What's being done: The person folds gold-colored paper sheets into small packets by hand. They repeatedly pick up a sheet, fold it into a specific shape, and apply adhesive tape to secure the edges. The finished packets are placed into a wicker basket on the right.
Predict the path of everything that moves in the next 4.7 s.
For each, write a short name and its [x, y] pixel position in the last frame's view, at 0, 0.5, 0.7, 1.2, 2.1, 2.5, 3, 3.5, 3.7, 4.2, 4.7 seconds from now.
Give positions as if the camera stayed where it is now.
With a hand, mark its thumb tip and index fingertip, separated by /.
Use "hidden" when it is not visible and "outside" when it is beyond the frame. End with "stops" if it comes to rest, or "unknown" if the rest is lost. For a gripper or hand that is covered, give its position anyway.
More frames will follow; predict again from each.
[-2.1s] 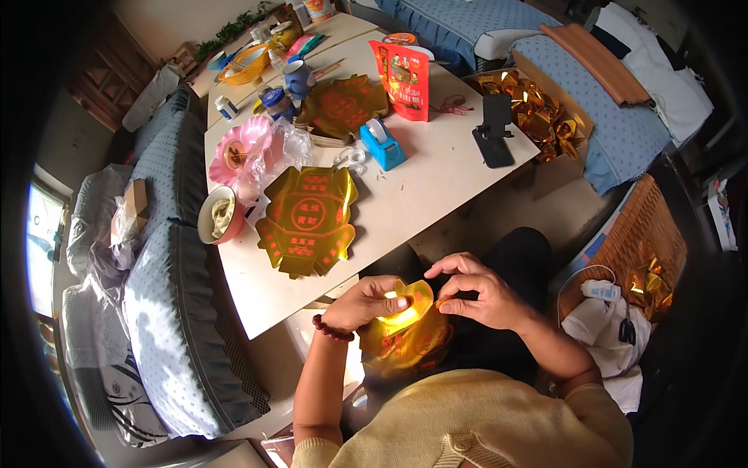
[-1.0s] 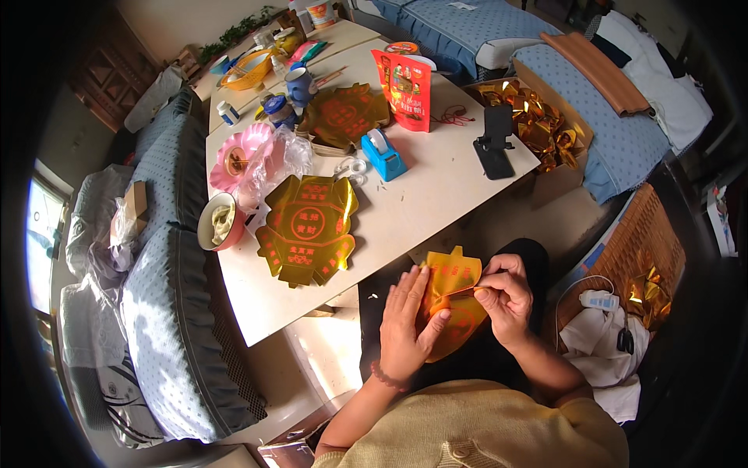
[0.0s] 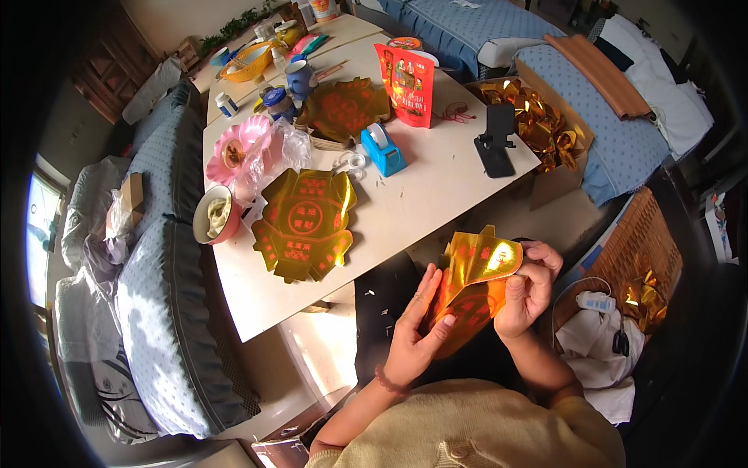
gold foil paper sheet with red print: [472, 284] [488, 274] [486, 275] [482, 270] [409, 302] [371, 357] [406, 366] [401, 374] [401, 373] [399, 366] [398, 358]
left hand: [453, 316]/[439, 274] [448, 319]/[442, 277] [442, 318]/[440, 276] [431, 312]/[431, 274] [394, 361]/[413, 339] [443, 403]/[458, 388] [397, 375]/[374, 349] [403, 382]/[419, 368] [405, 380]/[417, 369] [421, 379]/[430, 375] [407, 374]/[407, 378]
right hand: [510, 277]/[511, 269] [537, 287]/[534, 265] [538, 286]/[538, 260] unknown

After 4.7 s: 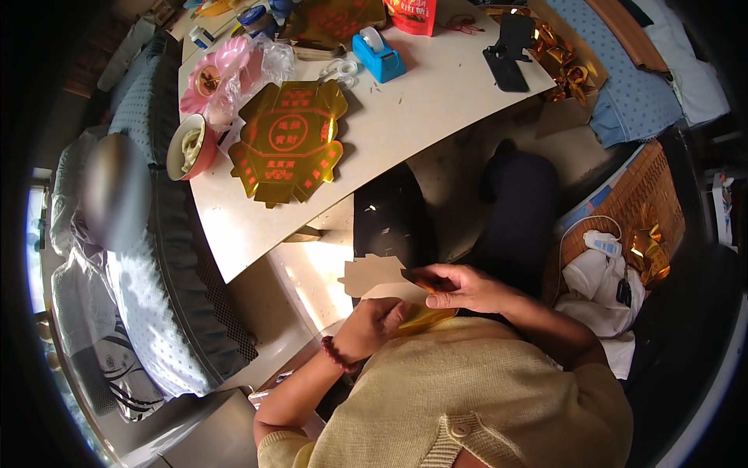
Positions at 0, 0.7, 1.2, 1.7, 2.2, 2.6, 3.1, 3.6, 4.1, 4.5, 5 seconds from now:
gold foil paper sheet with red print: [397, 290] [400, 293] [392, 280] [400, 267] [403, 259] [414, 251] [412, 254] [412, 251] [411, 253] [405, 249] [372, 239]
left hand: [408, 309]/[408, 312] [386, 287]/[403, 298] [396, 288]/[402, 294] [395, 262]/[410, 260] [397, 248]/[409, 242] [424, 253]/[425, 238] [431, 254]/[428, 236] [424, 256]/[421, 237] [427, 256]/[426, 239] [413, 258]/[410, 241] [403, 248]/[382, 213]
right hand: [426, 303]/[411, 277] [423, 304]/[409, 267] [424, 275]/[408, 264] [430, 268]/[419, 248] [425, 256]/[420, 221] [450, 195]/[425, 211] [441, 199]/[425, 215] [427, 213]/[411, 213] [431, 208]/[415, 219] [427, 208]/[412, 218] [439, 147]/[384, 158]

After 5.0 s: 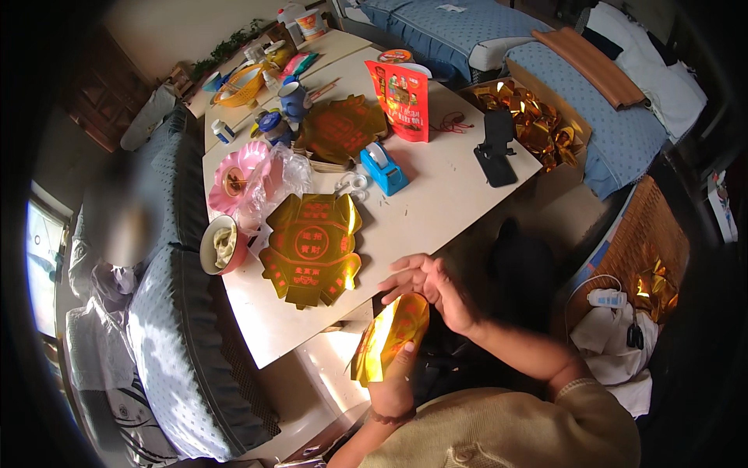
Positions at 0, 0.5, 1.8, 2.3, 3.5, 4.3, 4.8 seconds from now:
gold foil paper sheet with red print: [389, 337] [351, 344] [355, 331] [363, 330] [376, 333] [360, 347] [354, 348]
left hand: [415, 343]/[397, 315] [373, 349]/[366, 333] [369, 339]/[363, 322] [379, 335]/[367, 314] [388, 341]/[383, 316] [382, 357]/[372, 328] [376, 355]/[368, 325]
right hand: [437, 261]/[395, 271] [400, 165]/[402, 168] [394, 183]/[393, 184] [381, 297]/[377, 285] [390, 329]/[386, 288] [394, 165]/[401, 165] [394, 162]/[398, 166]

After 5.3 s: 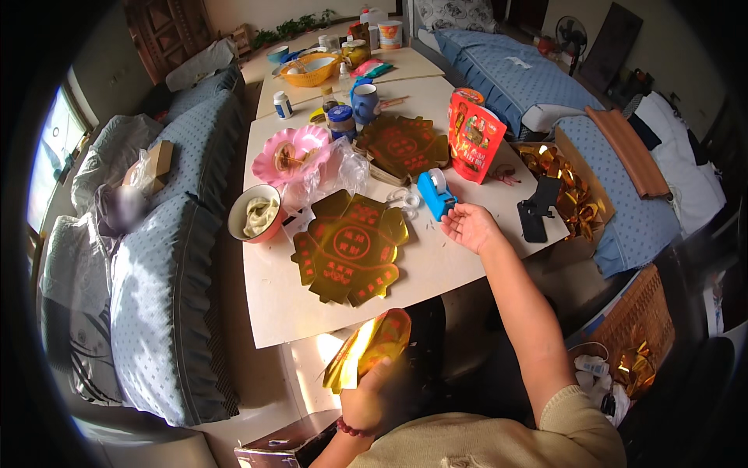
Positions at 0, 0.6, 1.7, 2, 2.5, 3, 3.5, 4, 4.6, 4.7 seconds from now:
gold foil paper sheet with red print: [370, 349] [384, 352] [405, 363] [413, 366] [439, 367] [410, 340] [413, 379] [432, 384] stops
left hand: [392, 360]/[381, 339] [397, 364]/[387, 343] [399, 377]/[407, 348] [409, 375]/[420, 350] [386, 348]/[421, 343] [371, 364]/[369, 319] [423, 379]/[405, 343] [440, 391]/[416, 346] [449, 396]/[436, 360] [450, 397]/[439, 359]
right hand: [455, 206]/[451, 211] [425, 307]/[416, 302] [432, 332]/[409, 321] [443, 329]/[437, 331] [460, 295]/[461, 291] [444, 351]/[440, 355] [423, 381]/[421, 382] [445, 372]/[434, 352] [440, 378]/[443, 348] [440, 377]/[438, 349]

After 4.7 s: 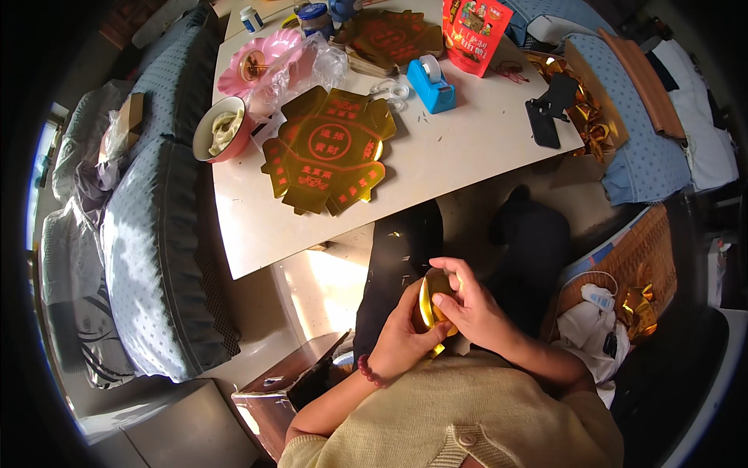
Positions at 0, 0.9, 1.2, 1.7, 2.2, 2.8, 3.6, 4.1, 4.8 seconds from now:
gold foil paper sheet with red print: [434, 307] [434, 303] [431, 305] [436, 304] [428, 312] [414, 318] stops
left hand: [449, 324]/[436, 276] [437, 315]/[420, 277] [442, 314]/[421, 270] [449, 326]/[425, 269] [436, 320]/[415, 268] [398, 288]/[410, 297] [397, 289]/[413, 275] [406, 288]/[416, 282] [396, 285]/[404, 282]
right hand: [438, 299]/[435, 265] [466, 273]/[454, 252] [438, 293]/[428, 266] [435, 301]/[433, 264] [435, 309]/[417, 278] [420, 317]/[418, 260] [413, 300]/[403, 263] [412, 305]/[411, 260] [411, 285]/[405, 281]

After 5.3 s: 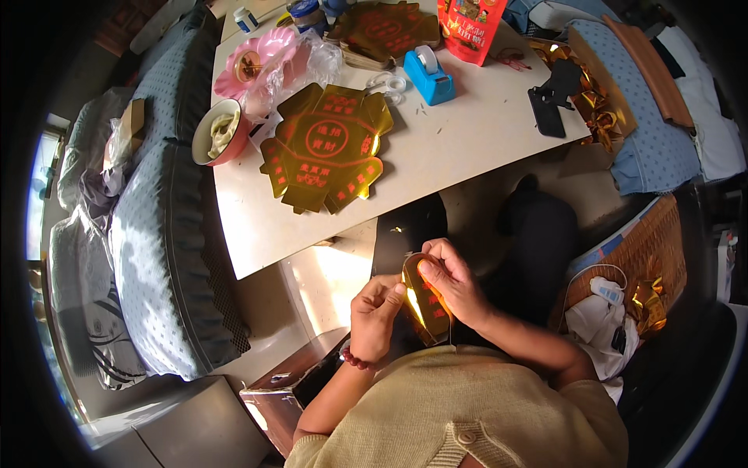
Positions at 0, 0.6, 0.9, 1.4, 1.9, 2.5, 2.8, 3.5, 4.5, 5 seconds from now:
gold foil paper sheet with red print: [427, 302] [425, 307] [410, 298] [403, 294] [402, 293] [404, 296] [401, 298] [407, 292] [414, 307] [422, 314]
left hand: [400, 285]/[407, 281] [403, 282]/[403, 278] [389, 271]/[391, 273] [384, 266]/[386, 270] [381, 266]/[383, 272] [382, 270]/[384, 273] [379, 270]/[381, 275] [378, 264]/[380, 270] [391, 272]/[391, 279] [404, 272]/[403, 282]
right hand: [421, 266]/[427, 268] [412, 272]/[425, 271] [430, 175]/[424, 179] [445, 75]/[450, 85] [432, 78]/[437, 85] [445, 78]/[442, 82] [448, 92]/[444, 98] [398, 237]/[392, 243] [407, 254]/[407, 239] [411, 260]/[419, 251]

